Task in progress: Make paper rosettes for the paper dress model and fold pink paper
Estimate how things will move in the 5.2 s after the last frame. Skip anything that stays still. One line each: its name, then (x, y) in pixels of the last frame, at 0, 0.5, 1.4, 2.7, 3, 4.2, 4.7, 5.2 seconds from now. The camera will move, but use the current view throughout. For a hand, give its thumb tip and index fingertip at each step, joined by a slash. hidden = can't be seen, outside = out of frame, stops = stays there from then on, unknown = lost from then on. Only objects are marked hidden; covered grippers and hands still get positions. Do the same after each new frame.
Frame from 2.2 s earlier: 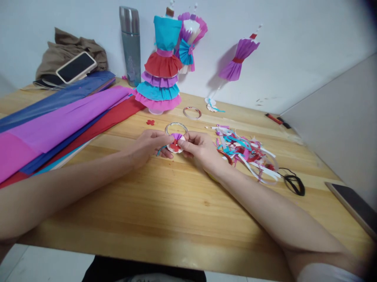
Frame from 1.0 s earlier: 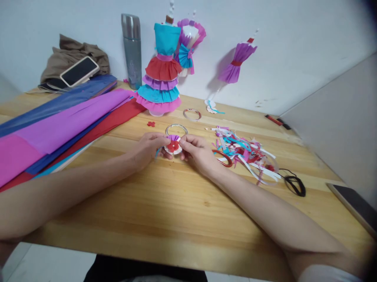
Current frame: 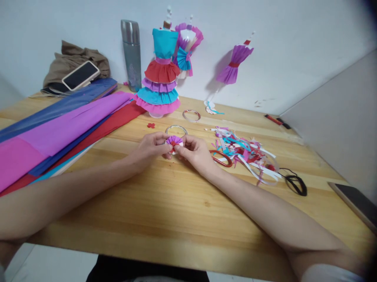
purple and white paper rosette with red flower center and blue ribbon: (174, 143) (173, 145) (174, 142) (177, 140) (176, 143) (172, 138) (171, 137) (166, 138)
left hand: (175, 149)/(177, 143) (178, 152)/(176, 146) (175, 136)/(168, 147) (177, 152)/(179, 147) (176, 137)/(176, 144) (172, 134)/(172, 139) (170, 132)/(171, 136) (170, 132)/(170, 140)
right hand: (169, 147)/(177, 149) (169, 147)/(177, 152) (175, 141)/(179, 148) (177, 139)/(183, 146) (173, 143)/(181, 148) (164, 155)/(172, 154) (175, 141)/(178, 139) (172, 146)/(175, 143)

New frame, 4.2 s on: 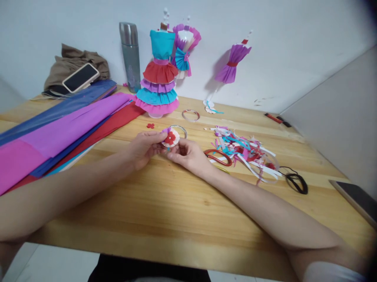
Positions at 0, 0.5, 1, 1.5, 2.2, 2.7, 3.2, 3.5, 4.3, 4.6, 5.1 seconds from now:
purple and white paper rosette with red flower center and blue ribbon: (171, 138) (169, 137) (165, 137) (167, 145) (164, 142) (168, 145) (171, 147) stops
left hand: (171, 134)/(171, 139) (169, 131)/(170, 136) (169, 132)/(168, 140) (173, 145)/(173, 148) (171, 145)/(174, 145) (175, 147)/(176, 149) (178, 145)/(173, 151) (179, 145)/(172, 150) (177, 143)/(171, 153) (178, 143)/(170, 153) (177, 141)/(173, 150)
right hand: (163, 155)/(171, 154) (174, 141)/(177, 139) (171, 146)/(174, 143) (168, 149)/(167, 149) (172, 147)/(171, 148) (173, 148)/(174, 151) (177, 149)/(176, 154) (179, 149)/(179, 155) (178, 150)/(178, 155) (179, 150)/(180, 155) (180, 149)/(184, 155)

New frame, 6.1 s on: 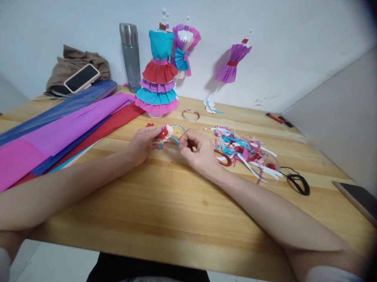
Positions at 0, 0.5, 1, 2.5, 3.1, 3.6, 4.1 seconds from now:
purple and white paper rosette with red flower center and blue ribbon: (166, 133) (167, 129) (165, 125) (167, 94) (165, 83) (158, 70) (163, 100)
left hand: (166, 128)/(168, 135) (163, 121)/(161, 133) (161, 118)/(157, 129) (167, 84)/(160, 97) (151, 73)/(155, 83) (136, 42)/(143, 51) (127, 51)/(139, 61)
right hand: (180, 147)/(182, 149) (173, 147)/(173, 151) (177, 141)/(173, 144) (180, 85)/(176, 97) (171, 80)/(174, 88) (165, 68)/(166, 73) (168, 95)/(170, 100)

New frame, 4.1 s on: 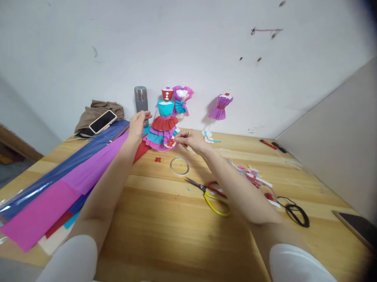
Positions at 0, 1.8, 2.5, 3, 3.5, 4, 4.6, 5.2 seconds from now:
purple and white paper rosette with red flower center and blue ribbon: (170, 143) (158, 143) (161, 152) (158, 144) (159, 142) (162, 150) (174, 167) (178, 173)
right hand: (174, 139)/(175, 141) (161, 140)/(163, 144) (163, 148)/(166, 151) (165, 145)/(163, 145) (168, 144)/(165, 140) (171, 154)/(169, 144) (182, 161)/(182, 164) (178, 163)/(178, 164)

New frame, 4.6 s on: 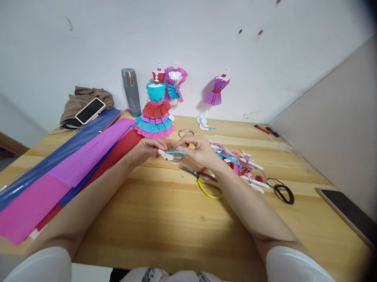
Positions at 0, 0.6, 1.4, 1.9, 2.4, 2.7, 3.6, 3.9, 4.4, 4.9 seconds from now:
purple and white paper rosette with red flower center and blue ribbon: (166, 155) (171, 161) (169, 154) (164, 145) (165, 144) (165, 144) (154, 131) stops
left hand: (162, 153)/(163, 150) (167, 158)/(166, 156) (167, 153)/(166, 151) (163, 146)/(161, 145) (164, 145)/(162, 145) (164, 145)/(162, 144) (149, 133)/(151, 131) (141, 131)/(142, 133) (143, 132)/(142, 130) (145, 130)/(146, 129)
right hand: (174, 148)/(174, 152) (170, 151)/(170, 152) (166, 152)/(171, 153) (172, 152)/(171, 151) (173, 150)/(170, 148) (172, 153)/(169, 145) (156, 130)/(160, 135) (155, 128)/(159, 133) (155, 128)/(157, 133) (153, 129)/(155, 133)

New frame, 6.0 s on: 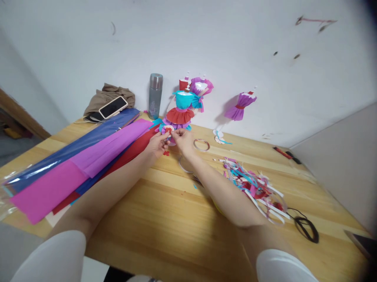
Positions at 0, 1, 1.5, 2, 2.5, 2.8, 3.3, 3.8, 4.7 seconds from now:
left hand: (171, 133)/(167, 132) (169, 133)/(167, 131) (165, 131)/(167, 130) (165, 128)/(167, 129) (163, 129)/(166, 129) (166, 129)/(166, 130) (169, 129)/(166, 130) (172, 129)/(166, 129) (163, 127)/(167, 128)

